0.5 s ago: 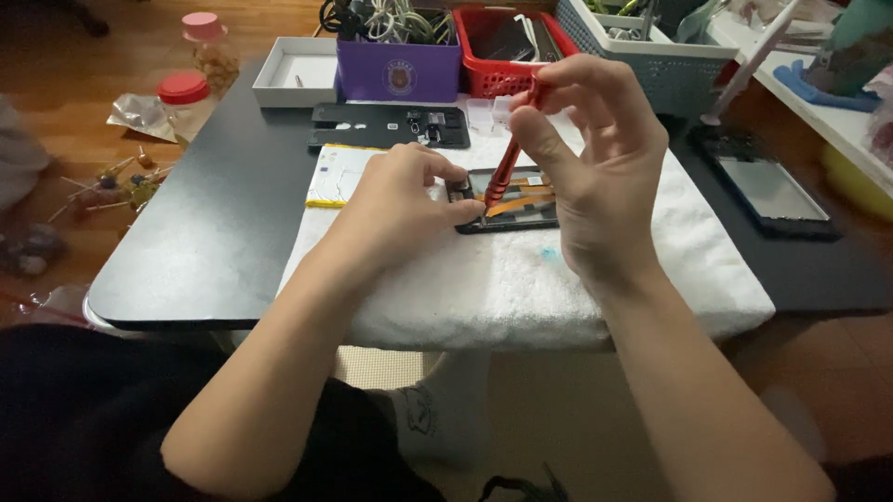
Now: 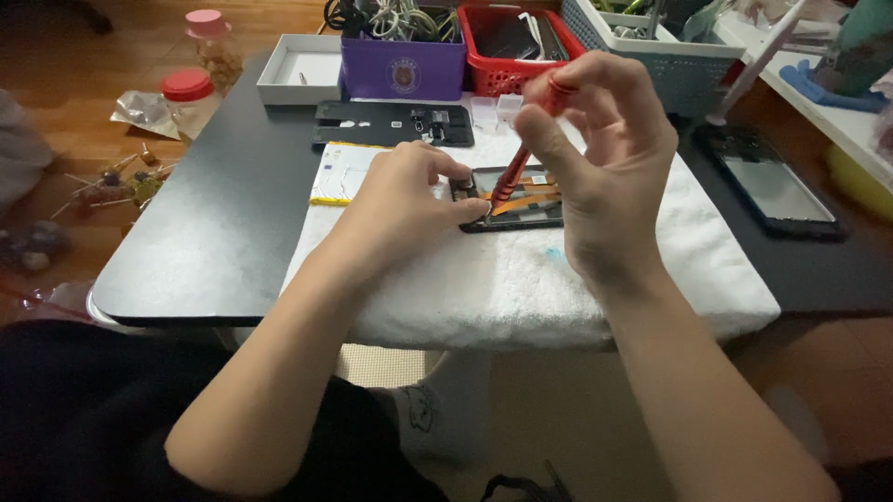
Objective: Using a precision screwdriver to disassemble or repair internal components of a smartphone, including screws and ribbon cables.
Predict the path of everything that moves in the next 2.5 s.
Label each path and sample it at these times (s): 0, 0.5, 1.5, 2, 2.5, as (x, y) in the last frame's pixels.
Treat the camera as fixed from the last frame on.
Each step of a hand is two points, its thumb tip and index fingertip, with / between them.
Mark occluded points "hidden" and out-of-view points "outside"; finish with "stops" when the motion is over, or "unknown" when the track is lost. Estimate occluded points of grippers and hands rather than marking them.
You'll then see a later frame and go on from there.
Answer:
right hand: (516, 117)/(556, 86) (527, 107)/(542, 82) (527, 108)/(533, 86) (545, 97)/(558, 82) (521, 116)/(566, 102)

